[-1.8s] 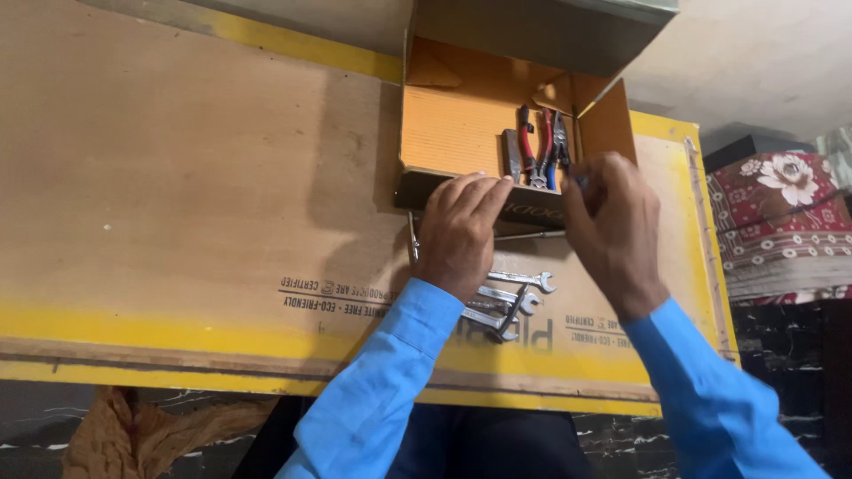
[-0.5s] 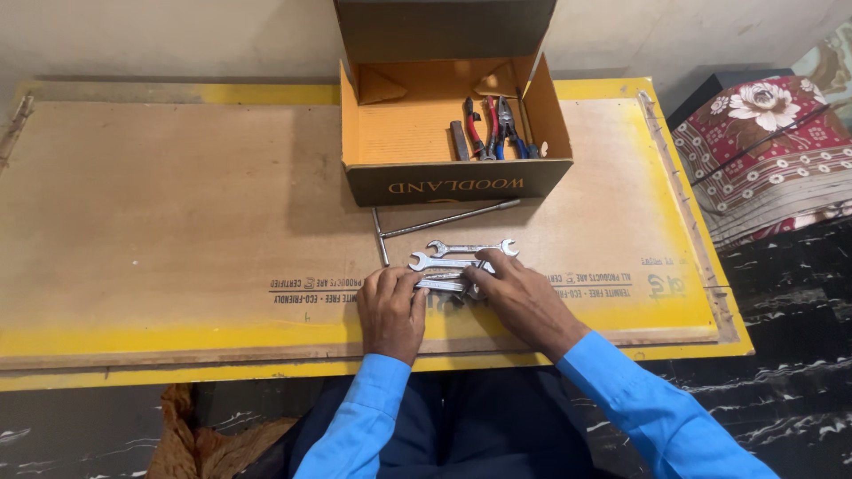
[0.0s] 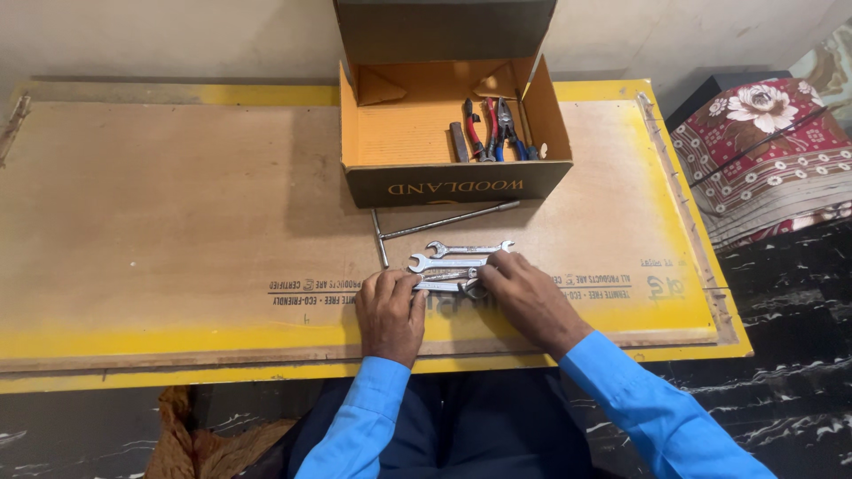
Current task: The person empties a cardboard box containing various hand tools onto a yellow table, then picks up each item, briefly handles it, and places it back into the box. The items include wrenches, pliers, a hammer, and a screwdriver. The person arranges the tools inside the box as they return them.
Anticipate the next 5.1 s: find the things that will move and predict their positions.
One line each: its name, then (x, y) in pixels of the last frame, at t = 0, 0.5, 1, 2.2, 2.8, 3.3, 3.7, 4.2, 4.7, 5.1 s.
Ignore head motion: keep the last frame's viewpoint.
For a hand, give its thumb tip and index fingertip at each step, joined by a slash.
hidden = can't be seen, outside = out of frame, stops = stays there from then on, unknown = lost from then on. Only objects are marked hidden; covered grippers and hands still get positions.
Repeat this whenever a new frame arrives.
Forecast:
dark metal bolt with round head: (473, 281) (497, 281) (498, 282) (497, 290) (497, 298) (480, 290) (497, 208) (446, 97) (439, 142) (441, 151)
left hand: (426, 296)/(418, 280) (450, 305)/(444, 281) (482, 316)/(474, 296) (500, 335)/(498, 332) (489, 333)/(488, 321) (478, 322)/(483, 314) (465, 279)/(466, 265) (421, 190)/(423, 161) (418, 187)/(417, 155) (414, 183)/(417, 155)
right hand: (492, 290)/(487, 276) (496, 286)/(496, 272) (480, 300)/(486, 292) (487, 291)/(495, 304) (484, 311)/(491, 304) (477, 312)/(485, 305) (496, 226)/(496, 215) (442, 107)/(449, 109) (442, 157)/(451, 157) (444, 163)/(461, 152)

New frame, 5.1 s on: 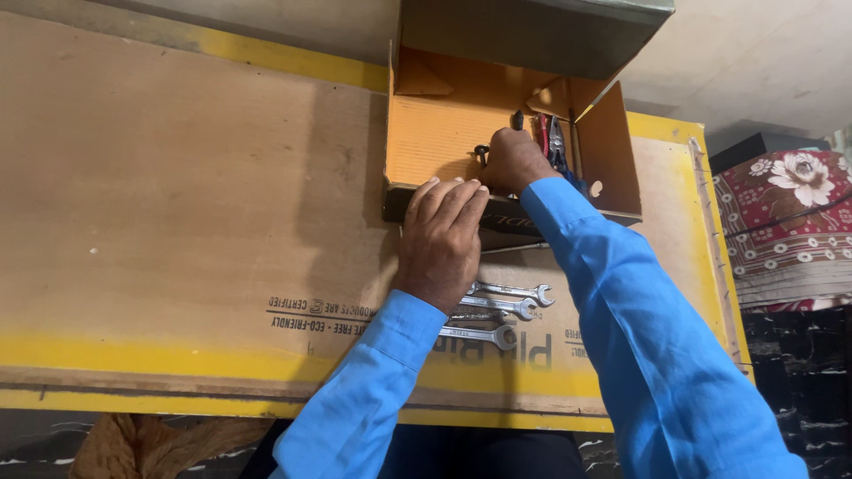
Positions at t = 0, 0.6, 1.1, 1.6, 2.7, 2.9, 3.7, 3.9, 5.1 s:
dark metal bolt with round head: (482, 161) (476, 164) (482, 159) (497, 174) stops
T-handle socket wrench: (489, 250) (489, 250) (489, 250) (489, 250) (489, 250) (489, 250) (489, 250) (489, 250) (469, 262)
left hand: (471, 219)/(483, 188) (470, 220)/(484, 188) (470, 218)/(484, 189) (469, 221)/(486, 191) (467, 222)/(483, 197) (465, 222)/(481, 198) (456, 220)/(476, 197) (460, 219)/(482, 195) (395, 282)/(387, 272)
right hand: (482, 176)/(503, 165) (481, 179)/(501, 168) (482, 179)/(500, 167) (496, 148)/(513, 126) (409, 431)/(412, 411) (402, 416)/(407, 400) (406, 416)/(411, 412) (402, 420)/(409, 419) (544, 272)/(550, 249)

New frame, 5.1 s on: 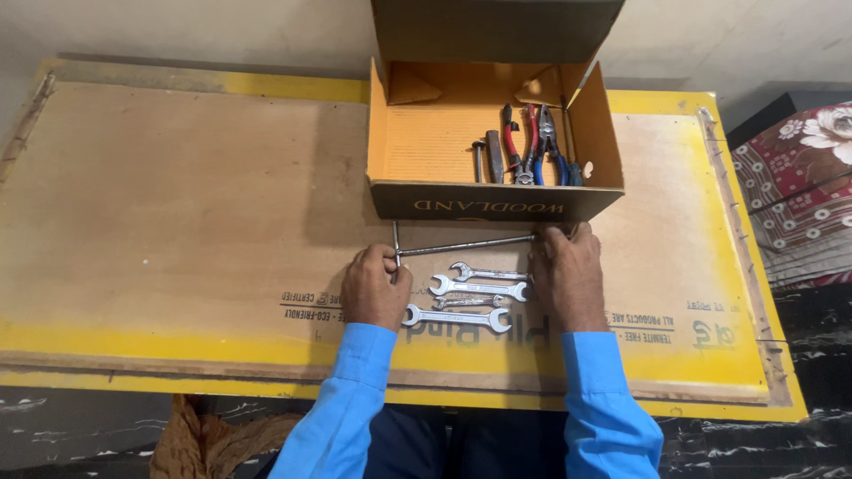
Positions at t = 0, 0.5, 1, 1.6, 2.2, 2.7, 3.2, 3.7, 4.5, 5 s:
T-handle socket wrench: (465, 246) (467, 255) (473, 287) (513, 322) (483, 318) (491, 330) (489, 336) (469, 333) (446, 342) (467, 362)
left hand: (399, 269)/(391, 260) (399, 267)/(391, 255) (399, 291)/(402, 278) (496, 363)/(500, 326) (401, 308)/(409, 293) (394, 314)/(408, 304) (390, 313)/(404, 303) (376, 312)/(387, 291) (412, 325)/(431, 320) (457, 352)/(478, 343)
right hand: (535, 249)/(541, 228) (535, 259)/(546, 252) (557, 294)/(561, 279) (544, 310)/(540, 295) (572, 331)/(575, 314) (580, 354)/(583, 328) (570, 362)/(573, 338) (568, 356)/(572, 349) (515, 368)/(516, 355) (488, 372)/(483, 359)

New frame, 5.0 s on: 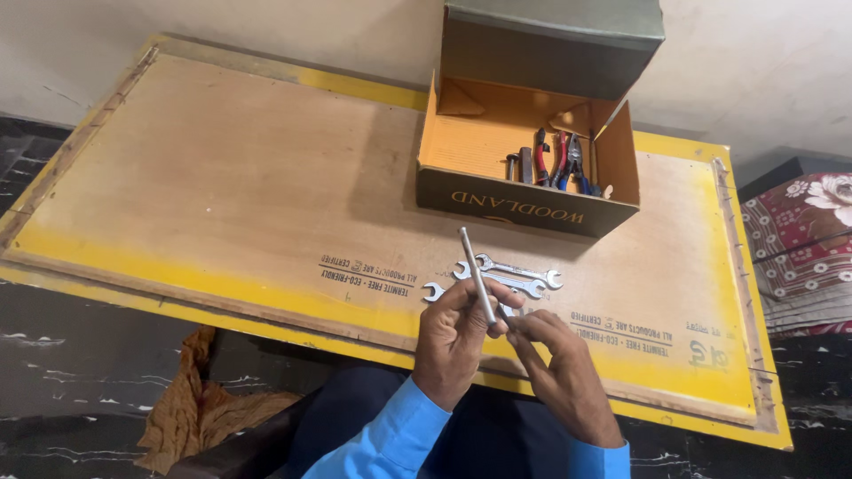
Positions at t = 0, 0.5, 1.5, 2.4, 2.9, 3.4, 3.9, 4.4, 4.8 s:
T-handle socket wrench: (498, 310) (527, 222) (510, 121) (505, 111) (518, 102) stops
left hand: (492, 299)/(509, 297) (499, 258)/(505, 238) (496, 188)/(502, 181) (490, 191)/(499, 177) (492, 186)/(502, 177) (449, 273)/(455, 255) (446, 303)/(446, 278) stops
right hand: (509, 337)/(506, 328) (568, 278)/(560, 260) (542, 129)/(537, 121) (529, 124)/(530, 112) (541, 137)/(538, 117) (536, 276)/(543, 264) (536, 299)/(549, 288) (534, 297)/(544, 278) (530, 302)/(545, 287)

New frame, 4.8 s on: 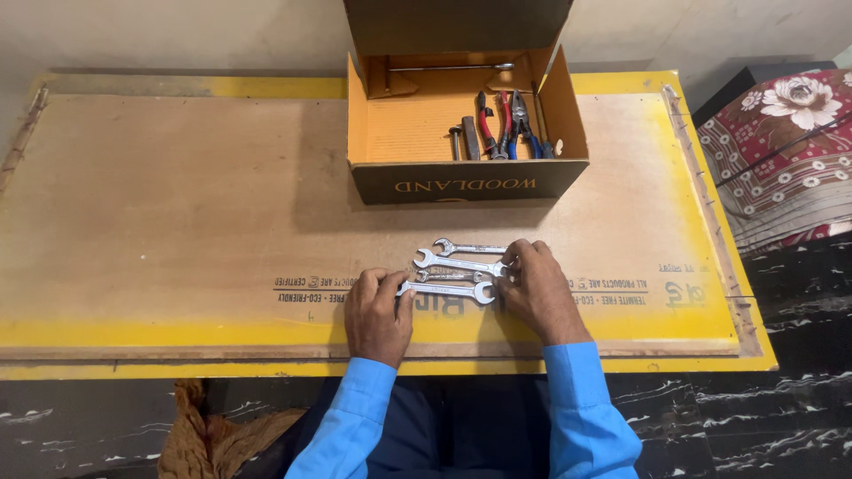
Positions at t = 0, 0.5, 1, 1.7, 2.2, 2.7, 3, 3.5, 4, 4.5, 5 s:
large silver double open-end wrench: (462, 263) (464, 264) (464, 268) (486, 266) (480, 285) (468, 293) (465, 293) stops
left hand: (414, 294)/(405, 276) (412, 293)/(405, 275) (412, 293)/(404, 275) (412, 293)/(401, 274) (442, 304)/(434, 268) (433, 305)/(424, 273) (427, 303)/(419, 274) stops
right hand: (495, 279)/(508, 261) (499, 282)/(508, 274) (494, 294)/(510, 275) (522, 267)/(513, 271) (531, 284)/(519, 285) (506, 298)/(499, 279) (498, 308)/(498, 274) (495, 309)/(495, 276) stops

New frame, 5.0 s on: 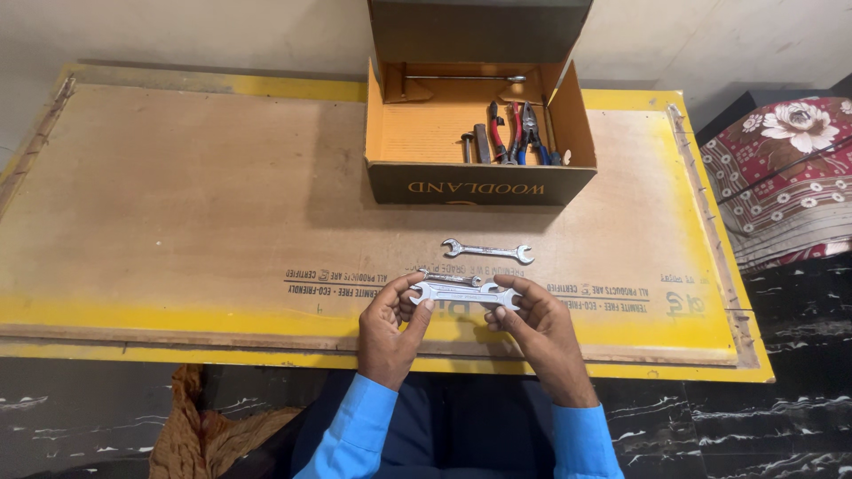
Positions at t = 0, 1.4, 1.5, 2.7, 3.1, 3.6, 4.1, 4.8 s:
large silver double open-end wrench: (465, 295) (489, 311) (490, 308) (506, 214) (439, 111) (400, 143) (386, 152) (369, 137)
left hand: (431, 302)/(423, 274) (424, 304)/(464, 327) (419, 302)/(467, 329) (428, 267)/(442, 266) (373, 175)/(358, 151) (377, 151)/(353, 131) (376, 151)/(355, 129) (374, 172)/(335, 147)
right hand: (499, 310)/(497, 277) (527, 279)/(513, 275) (525, 279)/(513, 277) (509, 205)/(495, 202) (442, 104)/(438, 104) (404, 144)/(406, 145) (391, 153)/(396, 153) (450, 186)/(449, 182)

